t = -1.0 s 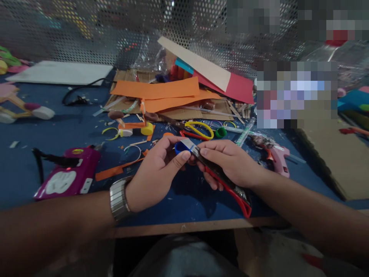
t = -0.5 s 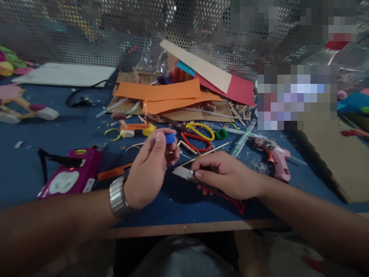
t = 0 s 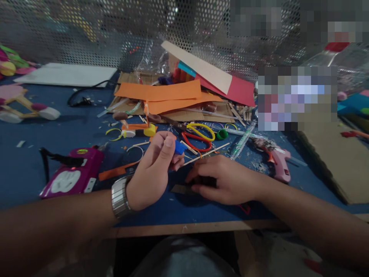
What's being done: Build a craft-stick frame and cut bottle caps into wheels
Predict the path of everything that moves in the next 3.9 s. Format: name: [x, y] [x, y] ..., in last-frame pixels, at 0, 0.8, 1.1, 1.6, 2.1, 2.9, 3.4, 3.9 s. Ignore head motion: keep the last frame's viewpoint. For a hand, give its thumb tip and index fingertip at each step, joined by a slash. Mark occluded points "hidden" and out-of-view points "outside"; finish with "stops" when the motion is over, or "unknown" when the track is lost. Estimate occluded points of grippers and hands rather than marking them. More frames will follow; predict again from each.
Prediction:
blue bottle cap: [179, 148] [192, 154] [191, 154] [192, 156] [192, 156] [194, 159] [195, 163] [193, 166]
left hand: [177, 132]/[175, 145] [202, 160]/[197, 151] [202, 161]/[193, 151] [202, 163]/[196, 151] [200, 163]/[198, 150] [202, 166]/[199, 153] [205, 175]/[199, 156] [205, 175]/[200, 158]
right hand: [194, 186]/[190, 187] [198, 164]/[202, 168] [199, 162]/[202, 167] [195, 166]/[203, 174] [196, 170]/[208, 180] [199, 176]/[211, 189] [201, 182]/[216, 193] [197, 179]/[211, 184]

